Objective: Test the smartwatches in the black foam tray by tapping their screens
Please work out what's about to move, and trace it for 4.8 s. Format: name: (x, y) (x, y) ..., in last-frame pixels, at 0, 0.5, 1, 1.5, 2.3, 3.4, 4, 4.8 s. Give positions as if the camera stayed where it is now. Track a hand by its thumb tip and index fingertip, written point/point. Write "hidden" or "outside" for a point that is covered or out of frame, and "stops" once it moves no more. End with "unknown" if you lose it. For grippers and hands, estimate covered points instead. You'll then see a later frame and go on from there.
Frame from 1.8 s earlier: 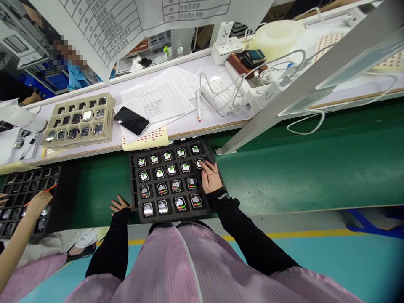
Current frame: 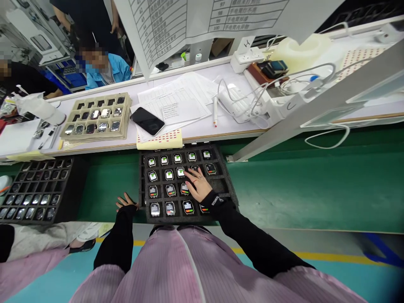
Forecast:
right hand: (187, 182)/(183, 172) (182, 181)/(177, 172) (170, 185)/(165, 177) (166, 181)/(160, 176) (157, 175)/(152, 169) (168, 164)/(163, 161) (171, 163)/(166, 160) (189, 160)/(183, 157)

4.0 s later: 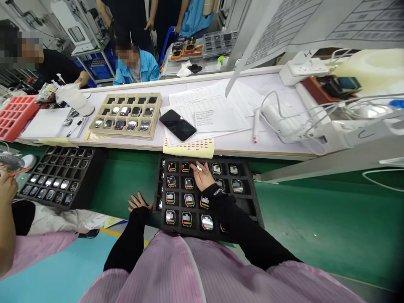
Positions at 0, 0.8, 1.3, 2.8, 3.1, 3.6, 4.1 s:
left hand: (151, 203)/(137, 193) (149, 203)/(137, 193) (148, 202)/(136, 192) (148, 201)/(148, 195) (163, 207)/(162, 199) (170, 215)/(158, 204) (174, 217)/(159, 203)
right hand: (195, 171)/(188, 166) (216, 171)/(208, 166) (220, 173)/(212, 167) (237, 211)/(229, 213) (235, 220)/(227, 219) (243, 242)/(231, 222) (227, 245)/(216, 225)

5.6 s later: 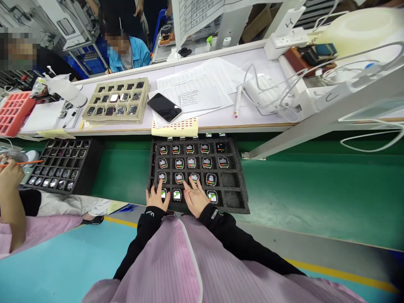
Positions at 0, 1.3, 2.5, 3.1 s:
left hand: (167, 193)/(160, 180) (164, 190)/(154, 180) (185, 191)/(180, 177) (184, 190)/(177, 176)
right hand: (185, 191)/(181, 181) (210, 192)/(210, 178) (209, 190)/(205, 180) (217, 185)/(214, 175)

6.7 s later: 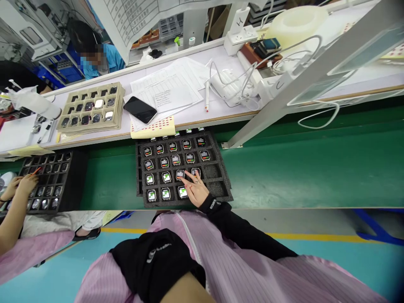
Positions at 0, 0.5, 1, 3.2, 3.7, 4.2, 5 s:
left hand: (178, 255)/(165, 277) (207, 260)/(228, 282) (135, 189)/(131, 185) unknown
right hand: (186, 186)/(178, 177) (206, 170)/(200, 161) (209, 161)/(204, 155) (199, 165)/(194, 157) (200, 168)/(194, 161) (196, 167)/(191, 162) (199, 165)/(192, 159)

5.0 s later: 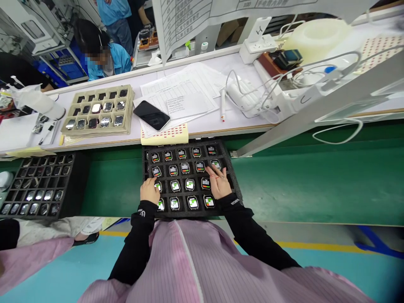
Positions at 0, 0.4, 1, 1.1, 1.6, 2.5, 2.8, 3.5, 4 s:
left hand: (154, 188)/(157, 178) (154, 185)/(155, 174) (161, 183)/(157, 175) (161, 184)/(157, 175) (164, 183)/(159, 174) (162, 167)/(156, 160) (160, 171)/(150, 161) (150, 186)/(142, 178) (152, 188)/(144, 182)
right hand: (212, 175)/(203, 168) (204, 176)/(200, 167) (186, 179)/(185, 168) (182, 181)/(180, 168) (173, 179)/(172, 167) (183, 171)/(184, 155) (181, 168)/(181, 153) (203, 159)/(209, 149) (210, 165)/(212, 153)

